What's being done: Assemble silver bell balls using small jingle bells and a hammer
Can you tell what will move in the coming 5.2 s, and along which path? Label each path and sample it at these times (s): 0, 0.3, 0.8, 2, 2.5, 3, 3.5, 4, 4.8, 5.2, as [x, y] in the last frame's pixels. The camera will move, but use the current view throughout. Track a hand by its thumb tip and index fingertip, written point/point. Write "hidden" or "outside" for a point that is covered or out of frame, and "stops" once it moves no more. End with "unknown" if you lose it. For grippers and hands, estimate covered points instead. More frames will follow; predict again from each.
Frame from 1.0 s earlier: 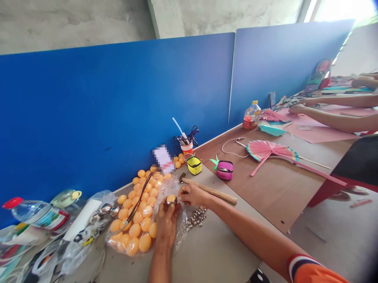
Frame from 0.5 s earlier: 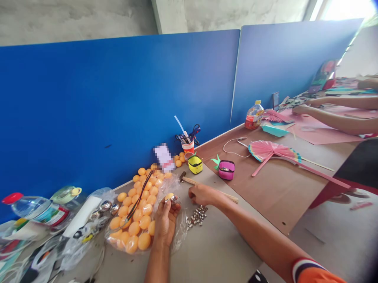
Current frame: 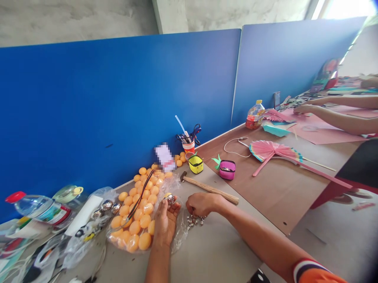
right hand: [197, 216]/[191, 216] [193, 203]/[189, 207] [181, 197]/[185, 195] [179, 203]/[180, 201] [179, 202]/[180, 199] [178, 201]/[180, 198] [192, 211]/[185, 210] [192, 205]/[188, 207] [178, 201]/[180, 198] [178, 202]/[179, 201]

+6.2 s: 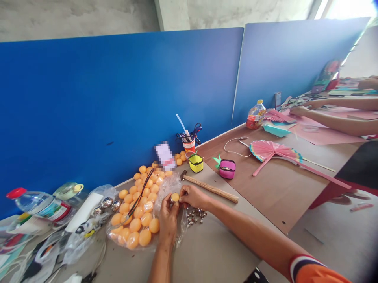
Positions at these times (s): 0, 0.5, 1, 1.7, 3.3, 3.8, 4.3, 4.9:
right hand: [177, 201]/[180, 198] [193, 206]/[188, 206] [194, 203]/[189, 207] [191, 202]/[186, 203] [176, 200]/[179, 199] [178, 201]/[179, 199] [177, 200]/[180, 197] [193, 203]/[189, 206]

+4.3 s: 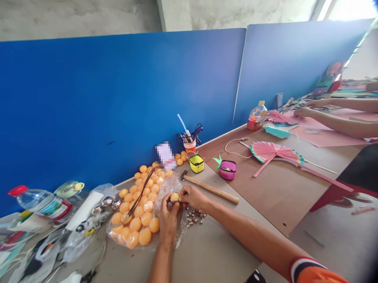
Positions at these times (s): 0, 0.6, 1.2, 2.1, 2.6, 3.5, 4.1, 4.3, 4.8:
right hand: [177, 200]/[180, 197] [194, 204]/[189, 206] [191, 206]/[188, 208] [180, 198]/[180, 197] [179, 200]/[179, 199] [177, 199]/[181, 196] [194, 207]/[189, 208] [194, 204]/[189, 206] [190, 201]/[186, 204]

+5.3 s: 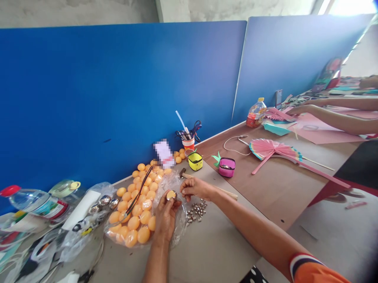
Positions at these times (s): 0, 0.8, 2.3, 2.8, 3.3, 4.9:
right hand: [181, 195]/[181, 193] [178, 197]/[179, 195] [177, 199]/[180, 194] [194, 205]/[187, 204] [190, 198]/[189, 202] [177, 199]/[178, 198]

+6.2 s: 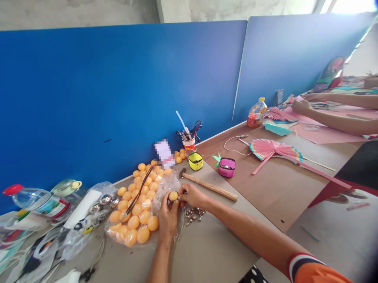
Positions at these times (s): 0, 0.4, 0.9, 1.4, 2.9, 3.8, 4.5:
right hand: [177, 199]/[179, 196] [187, 194]/[186, 193] [186, 193]/[183, 194] [178, 199]/[175, 195] [179, 193]/[182, 192] [177, 200]/[177, 199] [178, 199]/[179, 197]

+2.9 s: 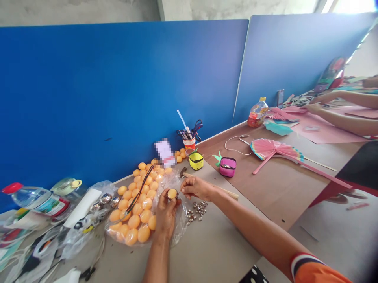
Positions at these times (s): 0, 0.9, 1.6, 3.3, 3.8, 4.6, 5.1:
right hand: [180, 192]/[182, 191] [177, 199]/[178, 198] [179, 199]/[180, 196] [180, 193]/[182, 192] [179, 197]/[179, 197] stops

